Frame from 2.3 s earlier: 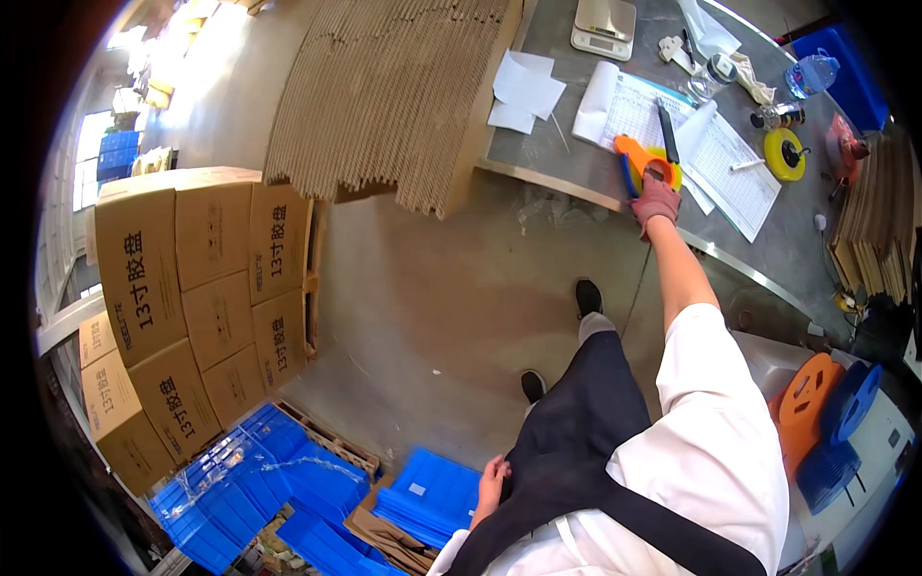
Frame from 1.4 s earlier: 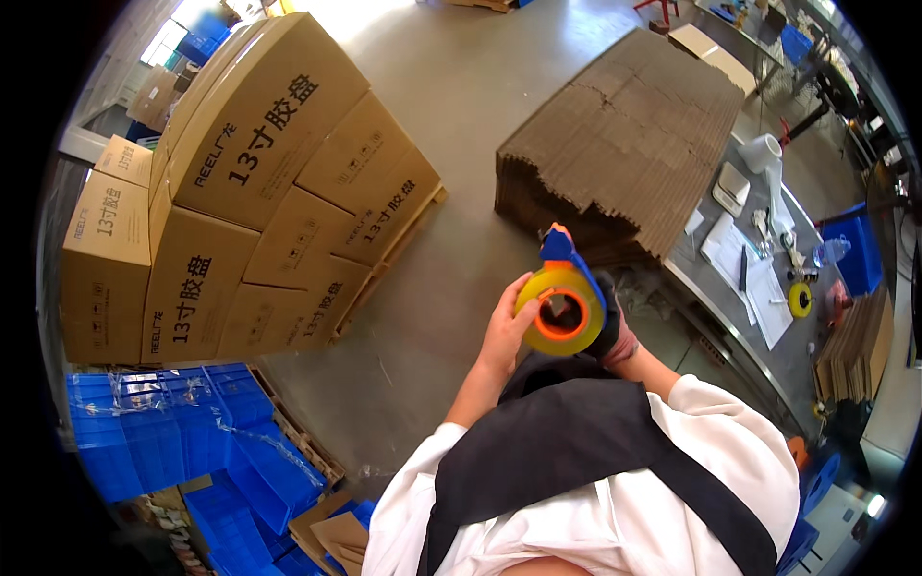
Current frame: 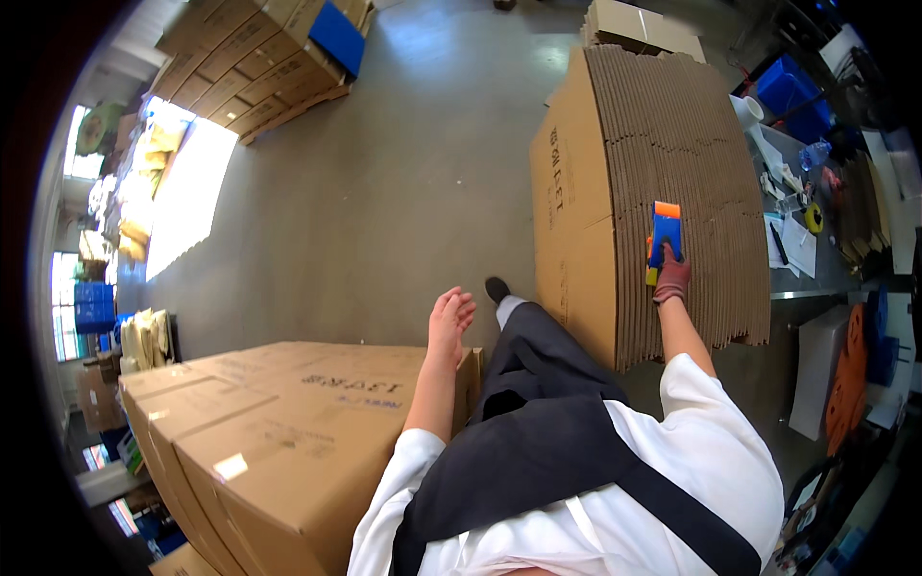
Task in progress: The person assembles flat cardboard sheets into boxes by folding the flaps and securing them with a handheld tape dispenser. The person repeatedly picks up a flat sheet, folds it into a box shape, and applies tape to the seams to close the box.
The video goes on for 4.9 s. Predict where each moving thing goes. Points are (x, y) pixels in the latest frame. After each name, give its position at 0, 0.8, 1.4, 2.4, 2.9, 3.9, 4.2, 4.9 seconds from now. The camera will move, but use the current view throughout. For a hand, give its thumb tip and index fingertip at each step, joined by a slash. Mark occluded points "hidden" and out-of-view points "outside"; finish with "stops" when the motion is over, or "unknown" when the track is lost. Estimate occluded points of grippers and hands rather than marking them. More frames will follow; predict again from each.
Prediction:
blue and orange tape dispenser: (664, 238) (654, 274) (474, 173) (360, 55) (364, 146) (367, 152) (372, 150) (377, 145)
brown cardboard box: (569, 216) (576, 192) (496, 132) (326, 123) (347, 189) (339, 187) (359, 179) (368, 197)
left hand: (453, 295)/(459, 288) (604, 149)/(576, 134) (480, 126)/(480, 107) (299, 165)/(293, 164) (319, 212)/(318, 214) (271, 209)/(252, 222) (279, 209)/(275, 204) (254, 204)/(255, 200)
right hand: (662, 243)/(669, 253) (647, 284)/(660, 289) (465, 185)/(483, 183) (368, 48)/(368, 55) (375, 136)/(379, 141) (369, 148)/(381, 144) (371, 149)/(383, 145) (377, 146)/(389, 143)

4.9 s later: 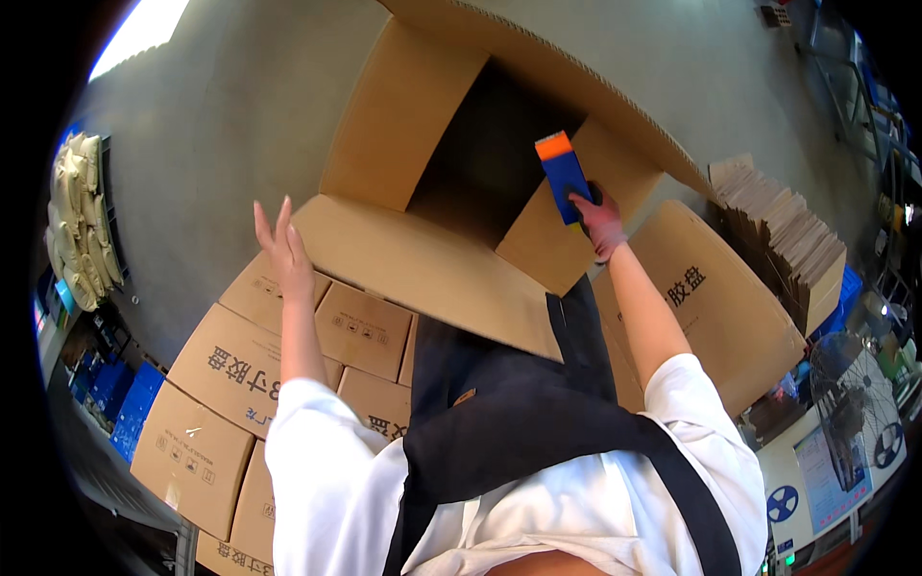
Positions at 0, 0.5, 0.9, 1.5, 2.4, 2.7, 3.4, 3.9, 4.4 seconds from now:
blue and orange tape dispenser: (565, 177) (773, 149) (591, 209) (490, 177) (498, 196) (498, 195) (499, 191) (488, 185) (478, 176)
brown cardboard box: (483, 187) (506, 141) (466, 164) (445, 164) (448, 162) (447, 162) (446, 162) (446, 164) (446, 156)
left hand: (288, 221)/(287, 198) (380, 81)/(354, 66) (383, 92)/(379, 81) (378, 94)/(363, 81) (461, 163)/(461, 170) (462, 162)/(465, 169) (455, 143)/(455, 151) (289, 82)/(291, 88) (379, 87)/(376, 95)
right hand: (570, 198)/(581, 185) (761, 192)/(774, 176) (583, 236)/(607, 218) (509, 195)/(514, 179) (514, 220)/(514, 186) (513, 227)/(513, 188) (506, 238)/(508, 194) (503, 224)/(506, 189) (482, 204)/(502, 179)

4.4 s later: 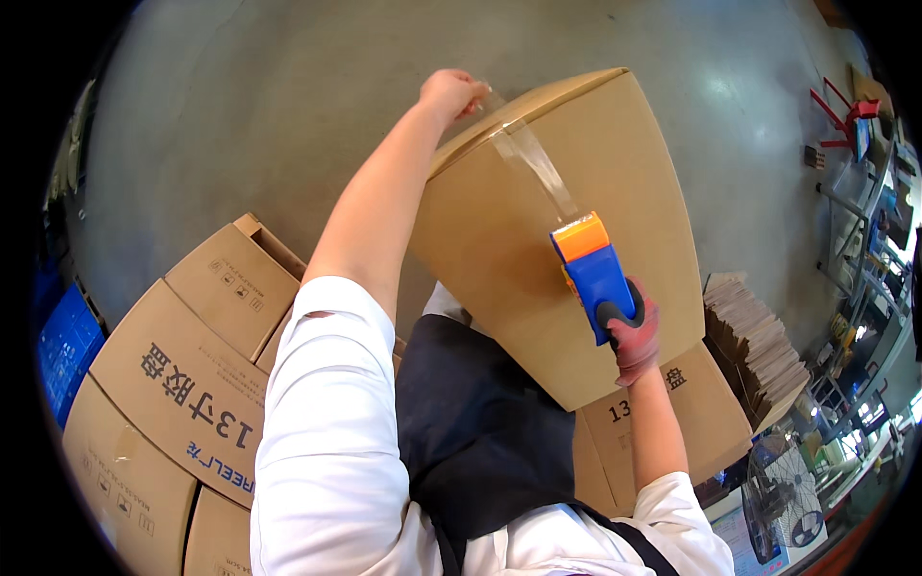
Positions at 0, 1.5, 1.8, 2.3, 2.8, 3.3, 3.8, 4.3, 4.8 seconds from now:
blue and orange tape dispenser: (594, 274) (648, 438) (631, 398) (642, 384) (653, 369) (665, 366) (773, 230) (604, 344) (543, 445)
brown cardboard box: (562, 230) (529, 248) (521, 248) (497, 235) (532, 233) (551, 234) (353, 81) outside outside
left hand: (486, 92)/(477, 100) (620, 307)/(652, 287) (608, 318)/(639, 302) unknown
right hand: (601, 316)/(610, 283) (646, 458)/(659, 438) (628, 413)/(633, 403) (588, 353)/(591, 351) (645, 356)/(639, 344) (659, 349)/(650, 340) (754, 238)/(739, 211) (588, 365)/(596, 344) (551, 457)/(545, 442)

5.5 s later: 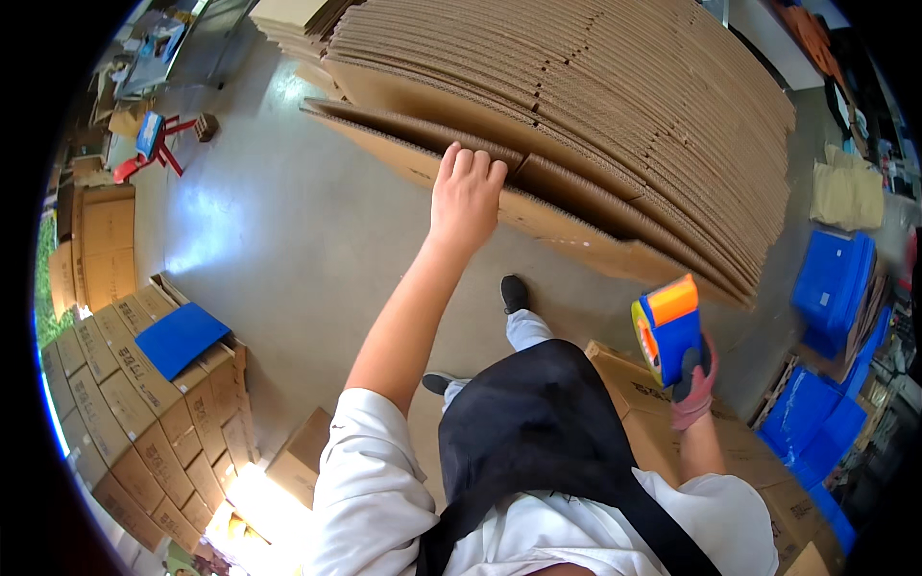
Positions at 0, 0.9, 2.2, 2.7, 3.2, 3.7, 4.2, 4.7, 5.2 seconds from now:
blue and orange tape dispenser: (667, 333) (257, 388) (393, 369) (376, 322) (388, 368) (356, 407) (369, 403) (349, 417) (341, 422)
brown cardboard box: (519, 202) (334, 406) (401, 395) (371, 398) (371, 392) (361, 404) (373, 388) (362, 397) (373, 388)
left hand: (486, 192)/(495, 169) (377, 480)/(375, 479) (385, 440)/(375, 429) (321, 477)/(315, 468) (306, 421)/(308, 410) (311, 414)/(314, 412) (319, 416)/(315, 412) (311, 421)/(318, 422) (320, 402)/(325, 404)
right hand: (686, 359)/(684, 329) (273, 400)/(267, 374) (400, 371)/(400, 359) (367, 322)/(363, 297) (408, 389)/(394, 365) (352, 422)/(365, 394) (364, 413)/(374, 385) (356, 426)/(350, 405) (341, 428)/(342, 409)

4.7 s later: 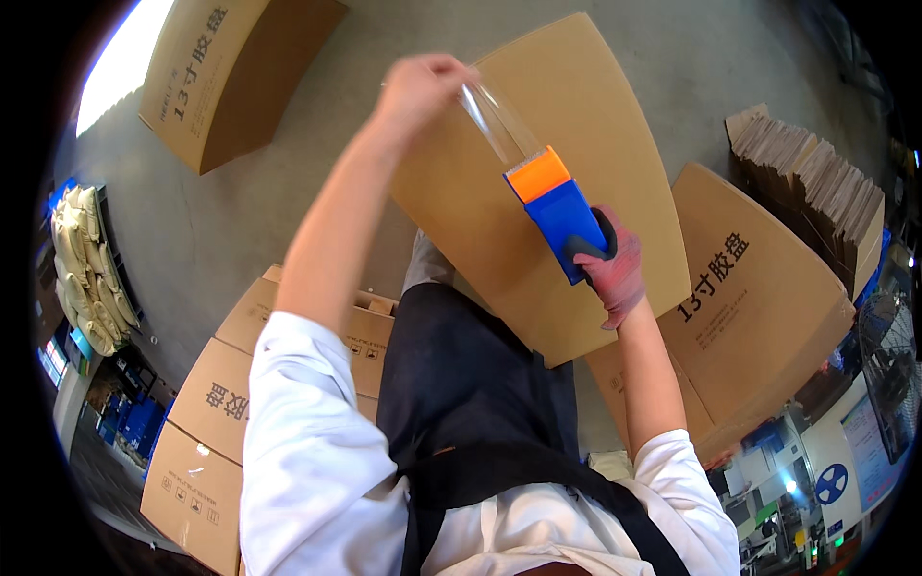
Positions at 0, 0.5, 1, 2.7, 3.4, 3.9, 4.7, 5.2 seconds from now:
blue and orange tape dispenser: (556, 210) (536, 185) (589, 266) (599, 338) (647, 337) (664, 315) (362, 104) (614, 375)
brown cardboard box: (540, 187) (529, 188) (589, 212) (592, 203) (563, 177) (508, 116) (784, 496) (784, 496)
left hand: (478, 78)/(470, 90) (460, 62)/(444, 64) (495, 57)/(490, 51) (605, 308)/(633, 296) (603, 213)/(629, 194) outside (224, 259)/(215, 250) (457, 249)/(460, 230)
right hand: (568, 247)/(582, 216) (549, 209)/(565, 191) (600, 305)/(614, 272) (598, 334)/(607, 338) (639, 308)/(631, 303) (650, 271)/(641, 255) (360, 117)/(358, 102) (627, 390)/(616, 375)

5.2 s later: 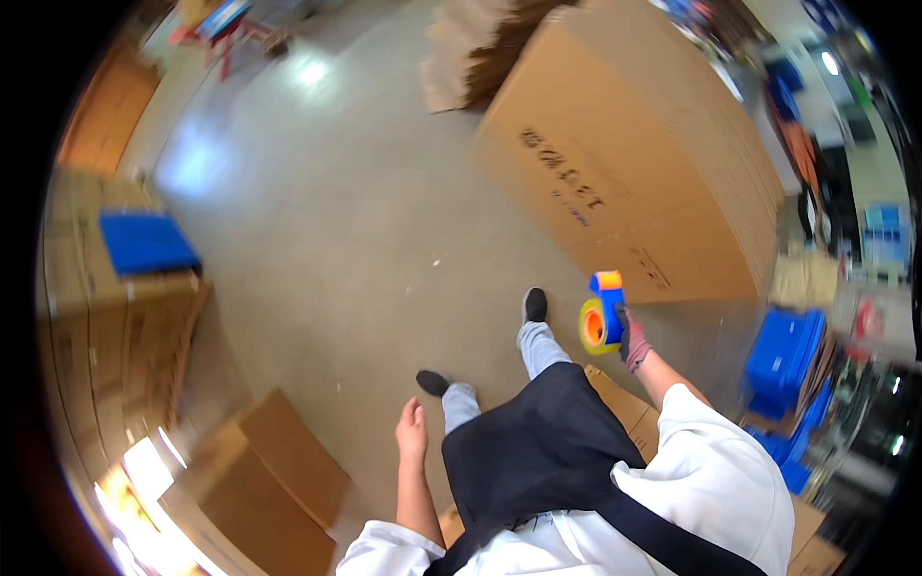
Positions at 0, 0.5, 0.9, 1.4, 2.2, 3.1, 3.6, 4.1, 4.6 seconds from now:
blue and orange tape dispenser: (604, 312) (636, 343) (704, 337) (684, 246) (622, 200) (542, 329) (509, 337) (500, 339) (631, 151)
brown cardboard box: (591, 180) (591, 180) (636, 183) (583, 192) (581, 212) (432, 336) (463, 342) (466, 334) (468, 294)
left hand: (421, 407)/(416, 397) (631, 143)/(648, 118) (615, 152)/(626, 145) (590, 194)/(616, 163) (537, 265)/(538, 256) (501, 451)/(495, 446) (432, 402)/(419, 387) (342, 447)/(335, 432) (363, 291)/(339, 288)
right hand: (621, 305)/(609, 308) (656, 334)/(640, 335) (725, 341)/(717, 336) (712, 237)/(694, 233) (624, 219)/(640, 190) (563, 316)/(554, 312) (517, 355)/(515, 330) (514, 352)/(512, 326) (647, 145)/(631, 141)

